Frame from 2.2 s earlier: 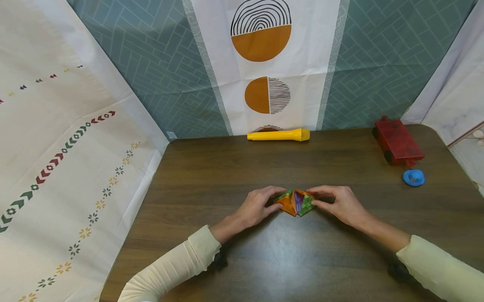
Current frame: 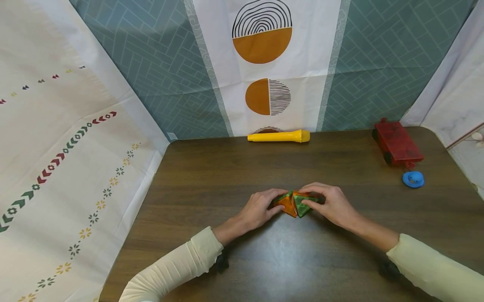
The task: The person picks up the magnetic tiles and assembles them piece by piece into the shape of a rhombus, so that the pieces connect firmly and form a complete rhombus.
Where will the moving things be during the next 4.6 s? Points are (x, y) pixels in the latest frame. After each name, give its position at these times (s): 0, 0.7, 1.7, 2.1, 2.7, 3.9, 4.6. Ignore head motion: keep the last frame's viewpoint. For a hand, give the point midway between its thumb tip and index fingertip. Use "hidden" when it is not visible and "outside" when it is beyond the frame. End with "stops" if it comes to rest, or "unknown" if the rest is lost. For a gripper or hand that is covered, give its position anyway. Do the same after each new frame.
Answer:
left hand: (285, 201) (286, 201) (289, 202) (289, 202) (289, 202) (278, 203) (274, 203)
right hand: (299, 200) (297, 202) (294, 201) (294, 203) (293, 204) (309, 201) (313, 201)

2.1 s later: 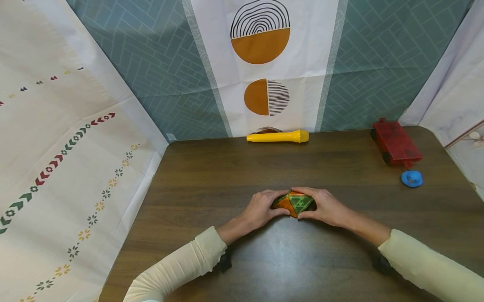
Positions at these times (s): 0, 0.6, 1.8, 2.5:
left hand: (288, 202) (288, 202) (277, 203) (273, 203)
right hand: (293, 203) (292, 204) (308, 201) (313, 200)

